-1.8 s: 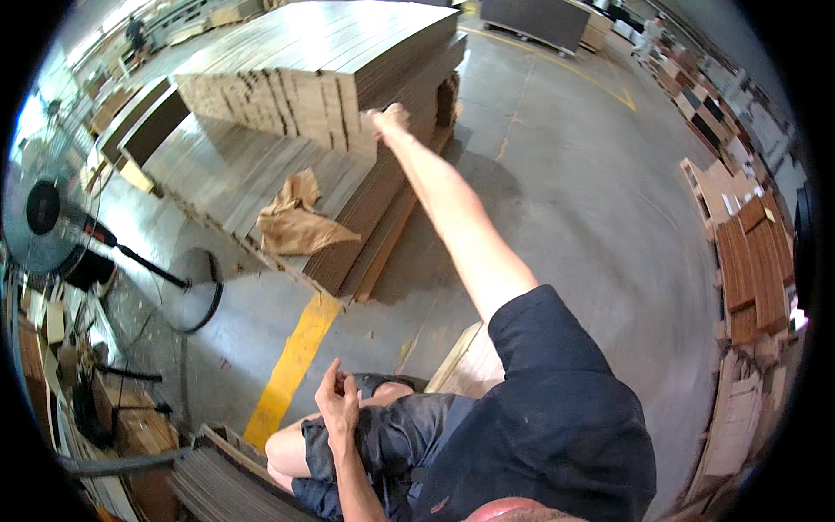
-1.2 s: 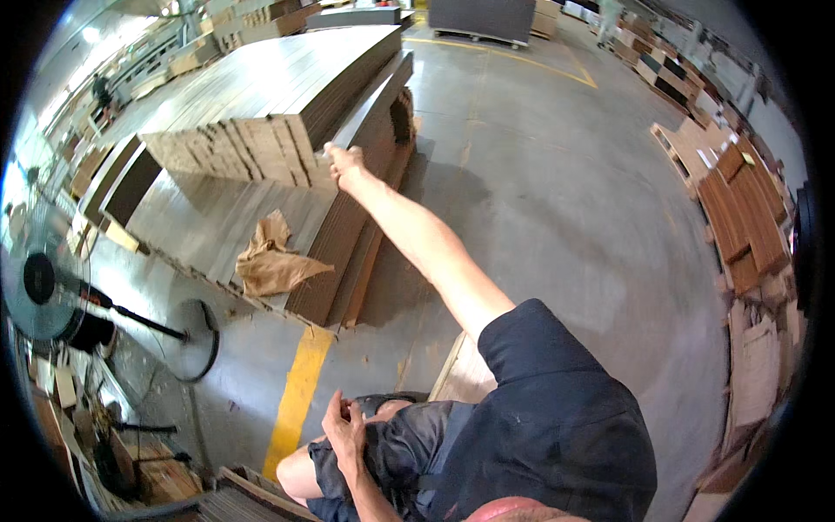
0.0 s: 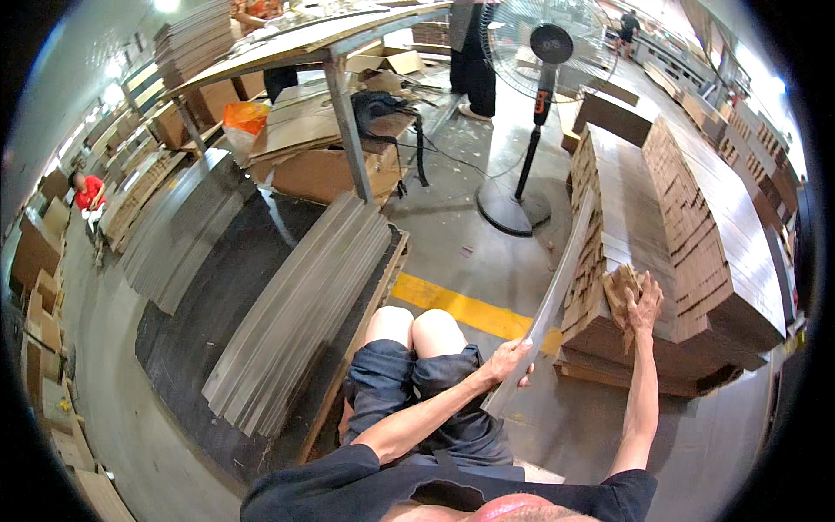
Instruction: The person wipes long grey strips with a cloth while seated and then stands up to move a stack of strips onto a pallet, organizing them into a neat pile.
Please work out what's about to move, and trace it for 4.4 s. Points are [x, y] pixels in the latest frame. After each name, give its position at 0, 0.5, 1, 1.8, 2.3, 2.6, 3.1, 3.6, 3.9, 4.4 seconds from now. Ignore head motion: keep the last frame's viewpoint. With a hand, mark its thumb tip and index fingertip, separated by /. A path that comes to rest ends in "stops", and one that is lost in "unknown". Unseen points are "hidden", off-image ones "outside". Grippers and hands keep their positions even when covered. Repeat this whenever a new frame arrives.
tan wiping cloth: [624, 292] [509, 306] [598, 212] [587, 228] [499, 281] [626, 224] [597, 242] [548, 231] [440, 293] [476, 293]
long grey strip: [555, 298] [530, 280] [497, 349] [489, 348] [476, 317] [494, 337] [552, 286] [449, 134] [437, 289] [413, 331]
left hand: [529, 340]/[536, 348] [510, 334]/[514, 344] [412, 424]/[429, 420] [393, 435]/[407, 416] [373, 393]/[380, 358] [352, 416]/[361, 383] [447, 379]/[452, 343] [489, 325]/[502, 286] [343, 309]/[347, 285] [383, 385]/[379, 375]
right hand: [630, 294]/[646, 276] [535, 322]/[542, 307] [607, 215]/[616, 210] [598, 240]/[600, 239] [504, 284]/[509, 271] [629, 239]/[632, 243] [616, 239]/[602, 223] [532, 249]/[537, 236] [454, 301]/[448, 281] [480, 300]/[480, 282]

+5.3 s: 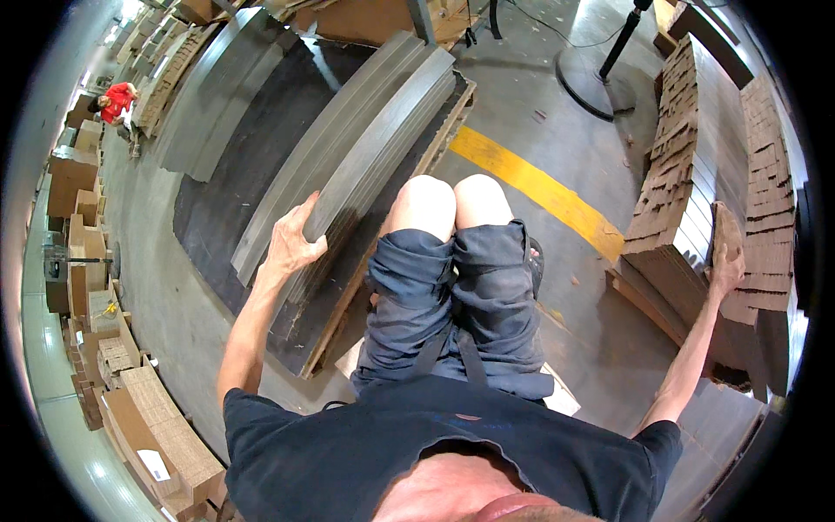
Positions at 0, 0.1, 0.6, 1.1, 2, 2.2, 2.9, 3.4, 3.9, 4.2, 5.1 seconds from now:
long grey strip: [374, 137] [374, 127] [356, 141] hidden hidden hidden hidden hidden hidden hidden hidden
left hand: [318, 238]/[315, 192] [317, 229]/[314, 186] [328, 194]/[320, 170] [353, 197]/[344, 184] [373, 200]/[365, 188] [399, 198]/[390, 186] [391, 220]/[386, 218] [401, 213]/[399, 211] [315, 305]/[326, 303] [348, 376]/[353, 378] [339, 424]/[343, 436]
right hand: [726, 243]/[742, 247] [717, 243]/[731, 242] [630, 232]/[642, 214] [600, 227]/[606, 214] [492, 189]/[490, 170] [516, 196]/[517, 181] [558, 226]/[560, 231] [565, 249]/[566, 248] [635, 197]/[632, 196] [623, 176]/[616, 173] [632, 201]/[624, 197]

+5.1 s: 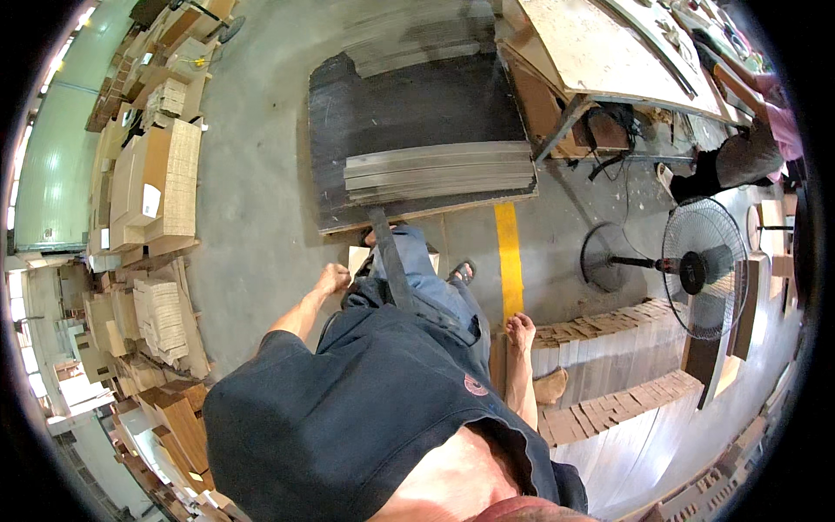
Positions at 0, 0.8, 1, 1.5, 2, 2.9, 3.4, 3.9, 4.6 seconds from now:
left hand: [348, 279]/[345, 283] [380, 282]/[383, 283] [384, 273]/[390, 269] [359, 270]/[363, 269] [383, 275]/[385, 281] [265, 121]/[264, 123] [278, 121]/[275, 123] [295, 82]/[294, 85] [284, 63]/[288, 62]
right hand: [513, 317]/[515, 313] [526, 285]/[526, 282] [527, 253]/[527, 250] [513, 153]/[513, 157] [469, 118]/[468, 116] [416, 37]/[414, 42] [382, 64]/[385, 68] [387, 57]/[395, 60] [358, 0]/[361, 7]

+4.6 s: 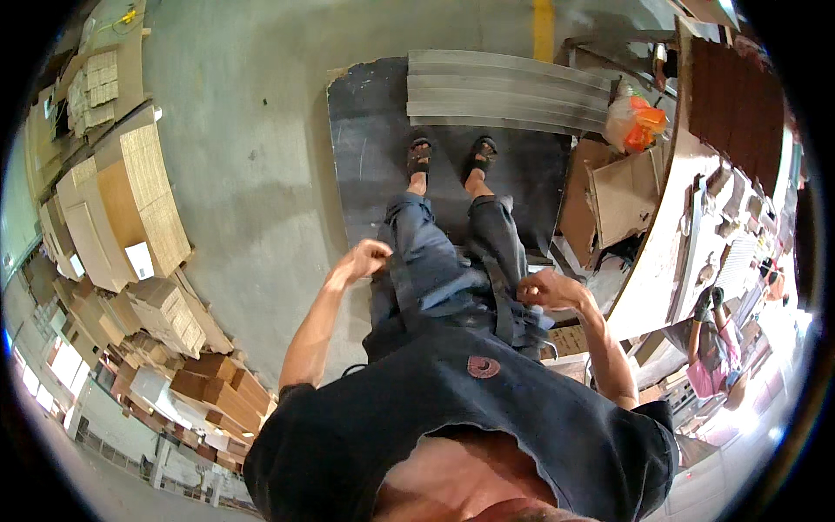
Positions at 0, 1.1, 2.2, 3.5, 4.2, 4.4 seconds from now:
left hand: [383, 264]/[389, 262] [405, 44]/[401, 49] [393, 60]/[404, 64] [393, 90]/[404, 85] [394, 103]/[404, 99] [391, 109]/[401, 104]
right hand: [525, 299]/[521, 295] [637, 95]/[640, 88] [628, 96]/[638, 92] [617, 138]/[626, 136] stops

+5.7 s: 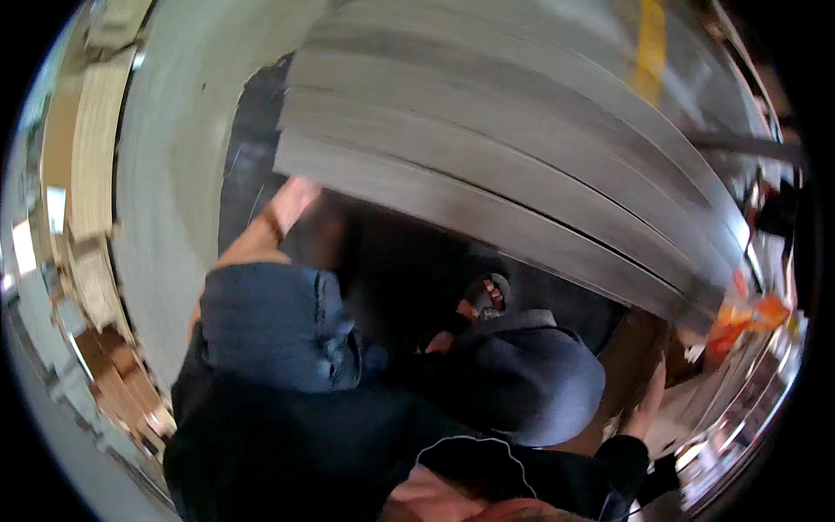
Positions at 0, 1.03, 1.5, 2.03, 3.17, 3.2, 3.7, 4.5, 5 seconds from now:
left hand: [324, 153]/[344, 148] [311, 93]/[327, 82] [330, 89]/[340, 73] [344, 112]/[363, 97] [309, 37]/[331, 11] [319, 37]/[342, 11] [317, 31]/[355, 9] [318, 143]/[332, 127] [314, 124]/[325, 102]
right hand: [680, 344]/[689, 337] [766, 197]/[764, 179] [624, 118]/[639, 84] [615, 113]/[635, 81] [618, 118]/[632, 83] [618, 118]/[632, 83] [608, 113]/[627, 79] [551, 368]/[544, 356] [676, 288]/[661, 271]

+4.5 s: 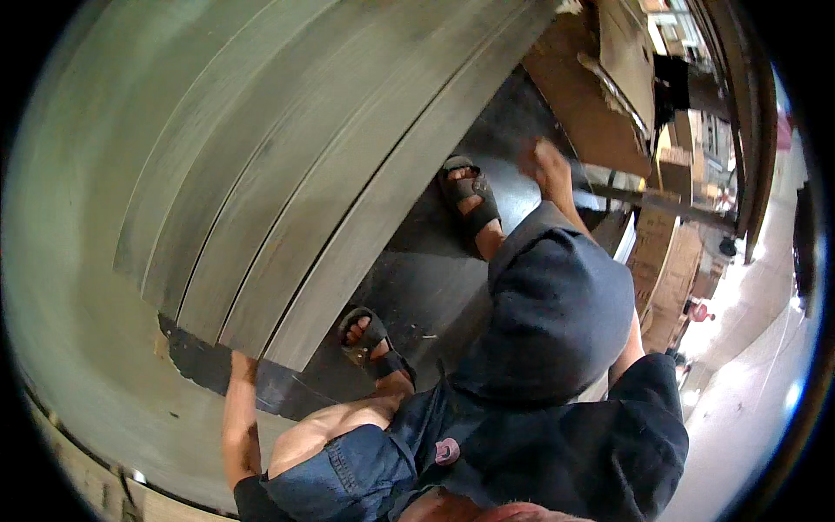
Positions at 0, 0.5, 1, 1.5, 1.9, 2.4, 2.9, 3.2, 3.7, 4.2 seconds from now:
bundle of long grey strips: hidden hidden hidden [574, 342] [574, 342] [574, 342] [568, 341] [570, 338] [577, 342] [548, 314]
left hand: [261, 316]/[247, 299] [240, 317]/[220, 301] [198, 312]/[193, 306] [356, 358]/[358, 347] [476, 316]/[479, 305] [499, 342]/[496, 326] [500, 343]/[494, 326] [521, 310]/[510, 290] [531, 372]/[517, 360] [510, 353]/[496, 330]
right hand: [542, 146]/[527, 148] [521, 9]/[492, 13] [500, 99]/[479, 94] [553, 243]/[559, 220] [512, 412]/[505, 412] [506, 414]/[478, 409] [492, 421]/[478, 413] [490, 418]/[473, 410] [487, 413]/[473, 407] [510, 385]/[491, 365]

